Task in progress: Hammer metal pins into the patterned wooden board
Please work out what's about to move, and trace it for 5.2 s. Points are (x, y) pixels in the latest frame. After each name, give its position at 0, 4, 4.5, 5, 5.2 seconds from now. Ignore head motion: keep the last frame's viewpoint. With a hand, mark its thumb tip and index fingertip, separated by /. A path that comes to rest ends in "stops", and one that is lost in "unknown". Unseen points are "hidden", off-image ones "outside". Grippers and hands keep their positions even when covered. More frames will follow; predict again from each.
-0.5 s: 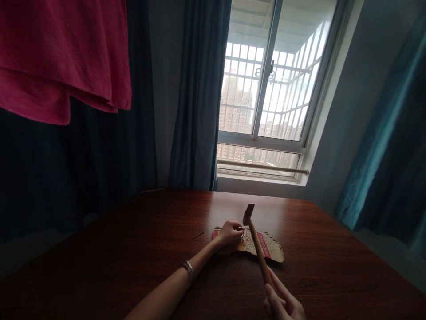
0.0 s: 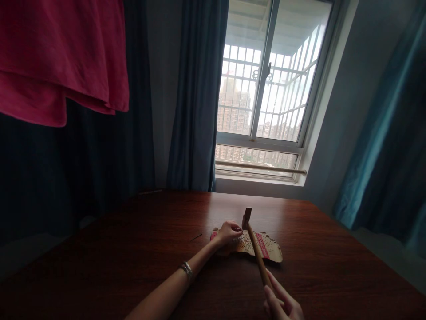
wooden-handled hammer: (258, 252) hidden hidden (308, 271) (309, 271)

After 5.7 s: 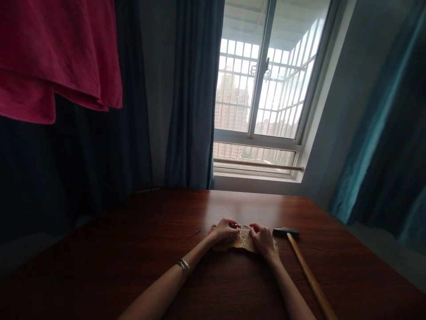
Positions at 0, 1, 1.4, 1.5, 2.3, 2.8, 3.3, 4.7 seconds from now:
thin metal pin: (195, 234) hidden hidden hidden (242, 220) (245, 223) (242, 227) hidden
left hand: (241, 231)/(241, 228) (196, 238)/(196, 233) (198, 231)/(198, 228) (202, 227)/(202, 226) (242, 221)/(242, 222) (242, 219)/(241, 220) (240, 222)/(240, 223) (245, 228)/(243, 228)
right hand: (253, 228)/(250, 226) (254, 229)/(249, 228) (253, 230)/(249, 229) (253, 229)/(249, 228) (246, 226)/(244, 221) (247, 224)/(245, 223) (245, 226)/(242, 226) (245, 231)/(241, 232)

